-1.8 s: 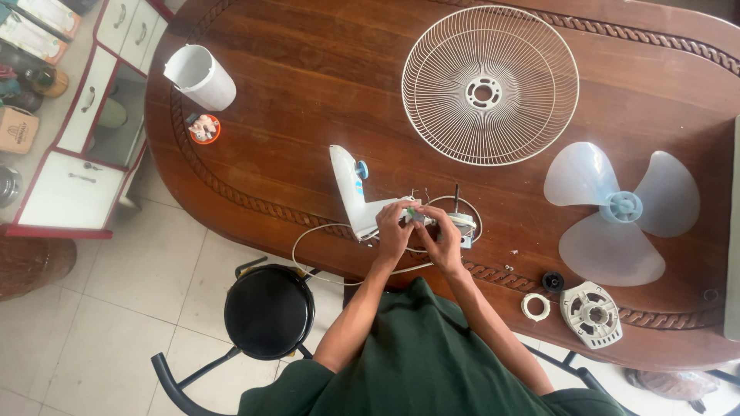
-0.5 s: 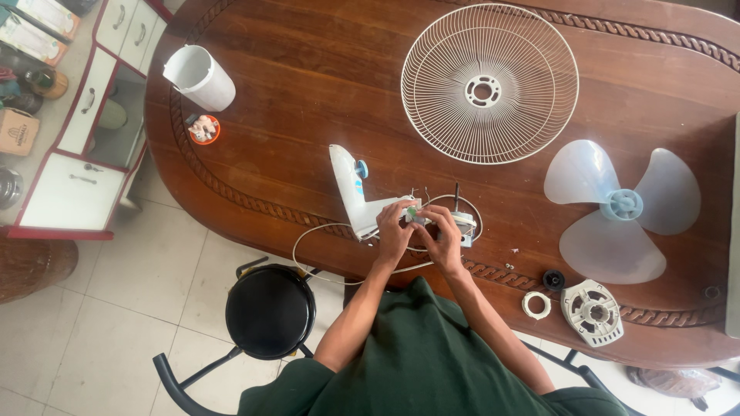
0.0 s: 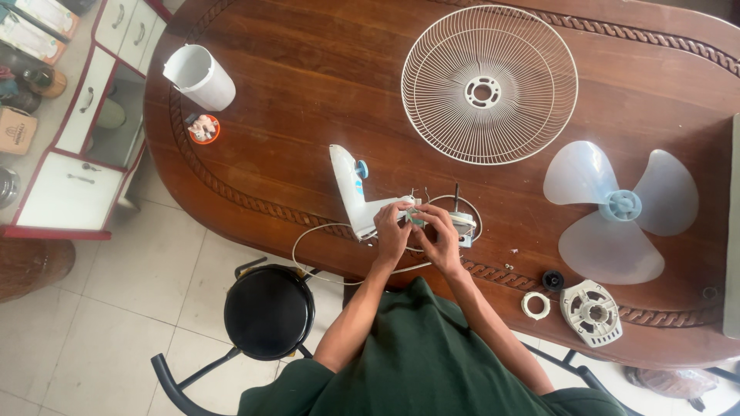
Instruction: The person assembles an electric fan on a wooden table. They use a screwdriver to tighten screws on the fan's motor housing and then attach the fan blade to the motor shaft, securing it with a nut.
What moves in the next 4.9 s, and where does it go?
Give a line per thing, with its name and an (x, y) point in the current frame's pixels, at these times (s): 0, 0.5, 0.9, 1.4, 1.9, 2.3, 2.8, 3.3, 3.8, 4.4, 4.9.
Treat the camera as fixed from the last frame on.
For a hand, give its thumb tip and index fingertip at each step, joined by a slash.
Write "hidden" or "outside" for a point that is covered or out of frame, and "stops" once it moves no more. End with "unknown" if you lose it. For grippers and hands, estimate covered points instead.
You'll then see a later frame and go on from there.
green-handled screwdriver: (415, 217) (418, 215) (416, 212) (415, 214) (414, 214) (414, 214) (412, 214) (412, 205) (413, 192) (413, 194) (417, 198)
left hand: (416, 219)/(409, 208) (413, 215)/(410, 207) (413, 216)/(411, 208) (411, 215)/(408, 209) (412, 215)/(408, 208) (409, 215)/(408, 205) (410, 212)/(406, 207) (408, 207)/(404, 198) (411, 200)/(407, 193) (409, 202)/(404, 194) (397, 201)/(401, 187)
right hand: (414, 227)/(416, 215) (416, 225)/(426, 207) (419, 224)/(416, 214) (415, 225)/(419, 209) (410, 228)/(415, 213) (413, 224)/(418, 207) (409, 222)/(413, 207) (415, 216)/(413, 194) (415, 199)/(414, 183) (411, 201)/(408, 186) (416, 205)/(421, 188)

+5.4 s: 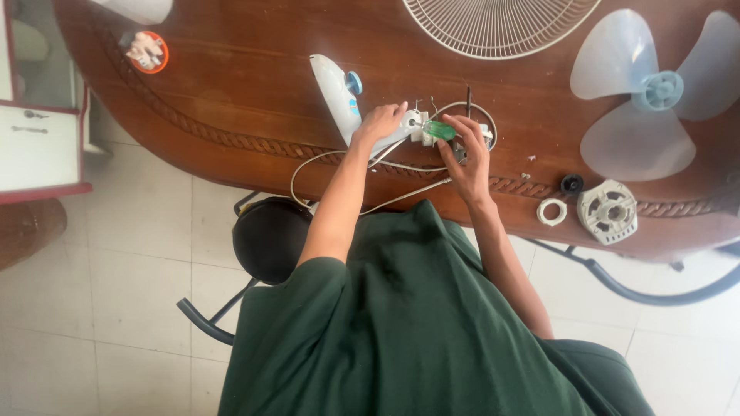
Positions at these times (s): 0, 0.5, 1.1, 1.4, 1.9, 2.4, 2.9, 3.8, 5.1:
green-handled screwdriver: (437, 129) (447, 145) (446, 150) (445, 149) (434, 144) (435, 143) (431, 135) stops
left hand: (404, 103)/(397, 117) (409, 109)/(406, 118) (408, 107)/(401, 124) (410, 107)/(398, 125) (426, 110)/(410, 125) (426, 109)/(409, 124) (426, 107)/(410, 122) (423, 110)/(409, 125) (412, 111)/(408, 109)
right hand: (439, 142)/(445, 115) (446, 158)/(454, 143) (466, 160)/(456, 146) (466, 159)/(455, 147) (443, 159)/(441, 140) (442, 157)/(445, 146) (429, 151)/(434, 131) (428, 150)/(444, 129) (431, 150)/(436, 131)

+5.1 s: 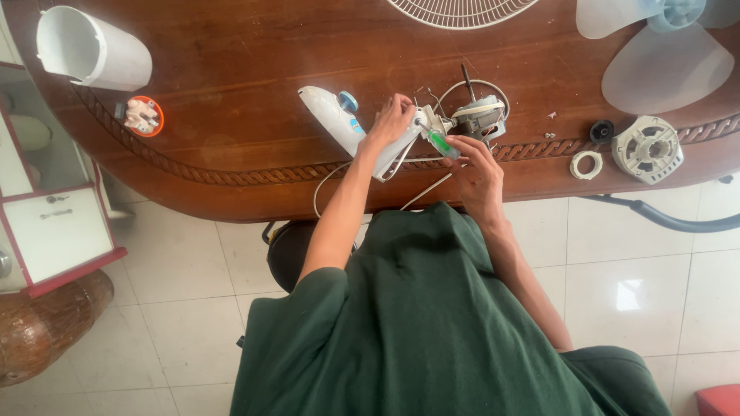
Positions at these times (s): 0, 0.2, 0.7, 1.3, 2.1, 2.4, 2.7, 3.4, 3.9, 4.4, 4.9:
left hand: (414, 107)/(409, 105) (412, 127)/(413, 112) (416, 133)/(419, 120) (420, 129)/(418, 122) (418, 130)/(415, 119) (418, 131)/(414, 118) (419, 133)/(417, 118) stops

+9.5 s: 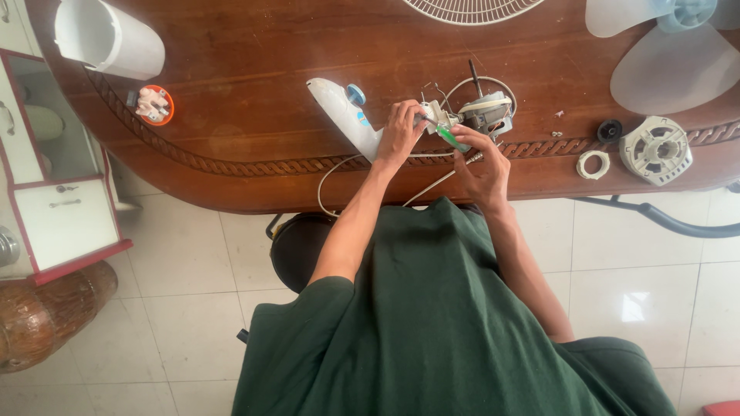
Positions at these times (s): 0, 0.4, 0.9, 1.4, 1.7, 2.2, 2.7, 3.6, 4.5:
right hand: (456, 150)/(460, 136) (452, 148)/(459, 133) (453, 147)/(468, 128) (457, 147)/(471, 132) (457, 151)/(466, 137) (458, 146)/(465, 134) (455, 146)/(472, 127) (454, 154)/(460, 136) (458, 152)/(460, 137)

